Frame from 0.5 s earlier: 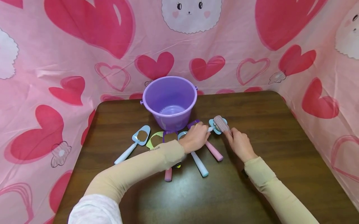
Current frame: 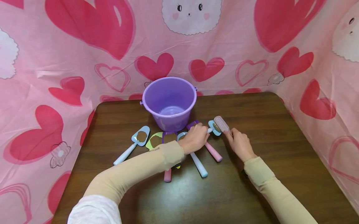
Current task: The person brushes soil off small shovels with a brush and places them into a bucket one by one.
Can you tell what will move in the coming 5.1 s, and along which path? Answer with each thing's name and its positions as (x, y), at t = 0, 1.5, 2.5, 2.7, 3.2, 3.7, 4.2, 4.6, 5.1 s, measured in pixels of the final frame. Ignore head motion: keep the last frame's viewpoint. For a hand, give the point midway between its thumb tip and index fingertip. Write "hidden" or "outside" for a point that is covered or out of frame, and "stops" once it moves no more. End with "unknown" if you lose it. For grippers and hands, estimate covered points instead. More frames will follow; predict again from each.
pink cleaning brush: (224, 127) (228, 126) (231, 125) (223, 129) (236, 123) stops
brown soil patch: (216, 127) (211, 100) stops
right hand: (229, 136) (232, 134) (235, 134) (231, 136) (242, 132) (239, 135) stops

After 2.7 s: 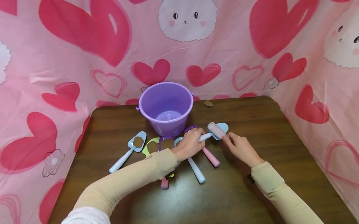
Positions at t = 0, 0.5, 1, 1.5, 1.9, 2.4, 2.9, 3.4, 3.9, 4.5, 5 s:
pink cleaning brush: (220, 133) (233, 128) (229, 129) (229, 129) (227, 129) (230, 128) (226, 130) (227, 130) (237, 127) (234, 136) (234, 138)
light blue shovel: (209, 135) (206, 133) (208, 131) (210, 135) (210, 135) (211, 134) (209, 133) (209, 136) (208, 138) (181, 113) (164, 105)
left hand: (204, 139) (202, 138) (204, 137) (204, 140) (206, 140) (206, 139) (205, 139) (205, 141) (200, 142) (172, 120) (158, 106)
right hand: (228, 140) (239, 136) (236, 139) (234, 137) (233, 138) (235, 137) (232, 140) (233, 140) (242, 137) (240, 144) (240, 146)

